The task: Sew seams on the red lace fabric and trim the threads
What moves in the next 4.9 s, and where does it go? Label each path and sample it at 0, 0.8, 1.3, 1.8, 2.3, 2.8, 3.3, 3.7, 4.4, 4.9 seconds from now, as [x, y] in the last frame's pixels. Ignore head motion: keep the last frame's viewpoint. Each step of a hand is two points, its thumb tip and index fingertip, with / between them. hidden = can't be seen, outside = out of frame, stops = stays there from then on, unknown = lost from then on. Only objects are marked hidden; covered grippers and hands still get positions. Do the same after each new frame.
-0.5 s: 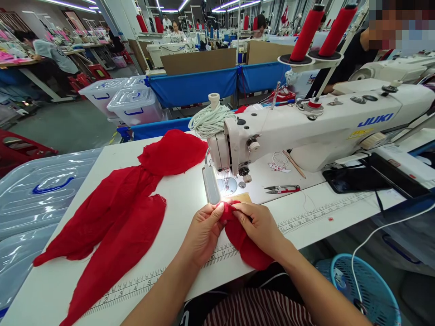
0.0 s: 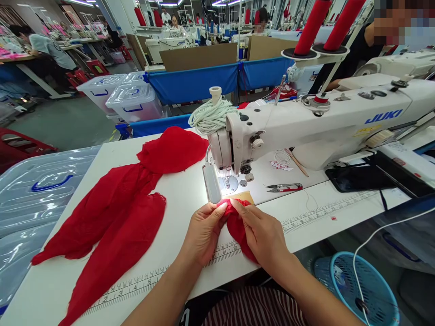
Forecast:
small red lace fabric piece: [239, 232] [242, 241] [243, 238] [252, 234] [253, 253] [257, 250] [252, 253] [249, 252] [249, 258] [248, 252]
wooden-handled awl: hidden hidden hidden hidden hidden [267, 211] [256, 211] [252, 210] [256, 218] [258, 224]
left hand: [228, 204]/[226, 207] [229, 205]/[228, 210] [234, 210]/[234, 215] [237, 210]/[235, 213] [244, 228]/[242, 227] [237, 207]/[237, 215] [230, 205]/[231, 209] [224, 204]/[223, 210] [229, 210]/[228, 230] [231, 210]/[236, 208]
right hand: [249, 217]/[230, 199] [240, 212]/[227, 204] [248, 211]/[233, 199] [255, 198]/[246, 197] [238, 223]/[244, 233] [257, 206]/[253, 212] [241, 210]/[243, 217] [240, 208]/[243, 216] [246, 220]/[238, 219] [244, 216]/[237, 217]

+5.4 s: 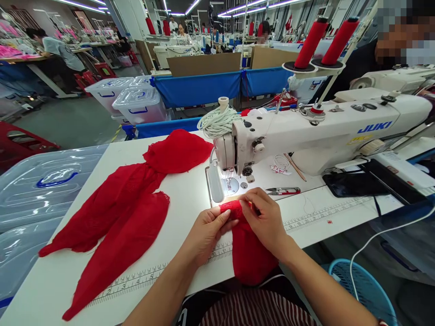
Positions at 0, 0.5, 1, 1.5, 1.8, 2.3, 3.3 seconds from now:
small red lace fabric piece: [247, 246] [248, 248] [249, 242] [248, 242] [249, 241] [250, 264] [248, 270]
wooden-handled awl: [255, 208] [257, 206] [259, 204] hidden hidden hidden [310, 201]
left hand: [236, 210]/[242, 208] [236, 208]/[243, 206] [233, 206]/[239, 204] [225, 202]/[224, 209] [232, 207]/[232, 208] [252, 239]/[260, 246] [252, 253]/[249, 254]
right hand: [240, 204]/[235, 206] [239, 206]/[234, 209] [247, 199]/[247, 206] [258, 217]/[259, 226] [309, 191]/[306, 180] [303, 179]/[295, 175] [267, 191]/[259, 185]

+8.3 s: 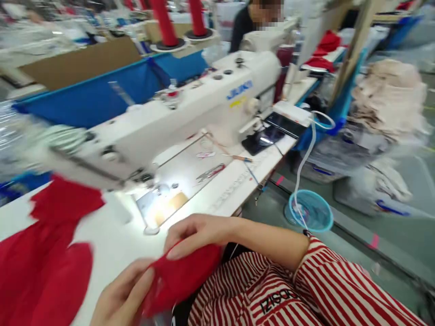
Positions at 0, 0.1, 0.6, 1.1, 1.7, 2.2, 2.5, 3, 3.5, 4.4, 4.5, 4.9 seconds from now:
small red lace fabric piece: [182, 274] [175, 270] [158, 275] [154, 278] [156, 279] [157, 276] [159, 275] [166, 266] hidden hidden hidden [170, 259]
small pink and white label: [205, 154] [205, 154] [205, 154] [204, 156] [181, 175] [167, 191] [164, 202] [159, 205] [159, 201] [159, 201] [159, 201] [153, 202]
left hand: [156, 263]/[163, 260] [152, 264]/[156, 269] [137, 248]/[144, 247] [135, 241]/[147, 243] [139, 242]/[149, 244] [140, 241]/[150, 242] [138, 243]/[150, 240] [138, 233]/[155, 231] unknown
right hand: [169, 263]/[173, 260] [159, 263]/[167, 254] [131, 256]/[146, 244] [206, 155]/[206, 157] [182, 184]/[180, 186] [179, 185]/[162, 197] [171, 201]/[161, 208] [173, 201]/[157, 206] [173, 195]/[158, 198] [171, 195]/[156, 196] [171, 194]/[156, 195] [162, 199]/[154, 202]

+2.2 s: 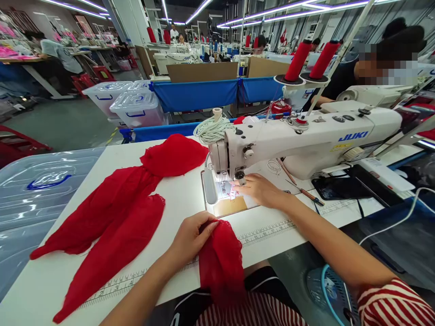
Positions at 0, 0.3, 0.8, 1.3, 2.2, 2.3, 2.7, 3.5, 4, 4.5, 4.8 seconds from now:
small red lace fabric piece: [222, 263] [222, 263] [225, 258] hidden hidden hidden [231, 254] [237, 247] stops
small pink and white label: [234, 188] [228, 197] [225, 197] [227, 193] [228, 194] [228, 194] [228, 193] hidden hidden hidden hidden
left hand: [217, 221]/[220, 227] [214, 222]/[219, 225] [212, 212]/[221, 218] unknown
right hand: [252, 189]/[233, 192] [241, 200]/[228, 200] [242, 201]/[227, 197] [243, 196]/[229, 191] [241, 194]/[227, 188] [241, 193]/[227, 187] [237, 195]/[228, 193] [231, 204]/[232, 205] [229, 206]/[228, 202] [234, 208]/[235, 208] [232, 209]/[235, 209]

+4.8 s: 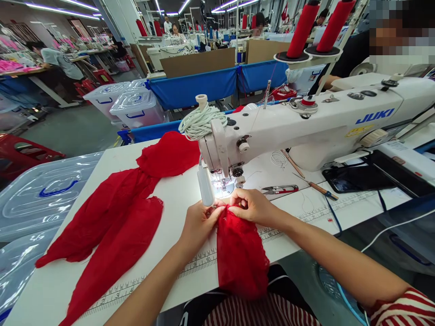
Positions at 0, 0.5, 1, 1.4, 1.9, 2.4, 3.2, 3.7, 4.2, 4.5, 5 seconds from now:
small red lace fabric piece: [241, 251] [240, 252] [240, 250] [239, 249] [239, 247] [243, 239] [244, 239] [242, 240] [241, 239] stops
left hand: [224, 207]/[224, 212] [218, 208]/[219, 213] [223, 208]/[214, 220] [226, 206]/[213, 218] [224, 202]/[220, 212] [228, 202]/[219, 212] [226, 199]/[217, 208] [221, 191]/[219, 196] [221, 201]/[225, 192] [225, 210]/[224, 194] [224, 206]/[224, 192]
right hand: [232, 210]/[236, 209] [231, 212]/[234, 218] [233, 204]/[229, 203] [231, 204]/[232, 208] [232, 201]/[229, 200] [232, 195]/[232, 200] [235, 196]/[232, 198] [236, 193]/[230, 197] [236, 193]/[230, 197] [236, 193]/[230, 196] [236, 192]/[228, 194]

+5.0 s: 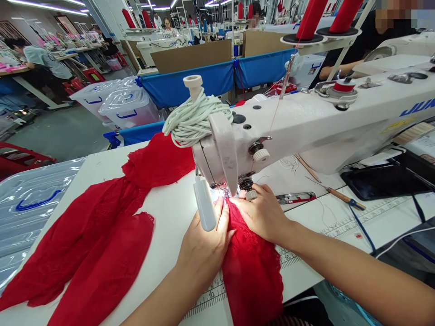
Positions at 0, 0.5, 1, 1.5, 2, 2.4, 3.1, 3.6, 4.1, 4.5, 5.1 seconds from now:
left hand: [229, 225]/[228, 206] [229, 226]/[228, 211] [228, 224]/[232, 210] [229, 227]/[239, 205] [232, 230]/[225, 203] [225, 222]/[226, 200] [221, 220]/[228, 201] [221, 221]/[229, 202] [222, 222]/[228, 200] [223, 219]/[226, 199] [219, 217]/[225, 203]

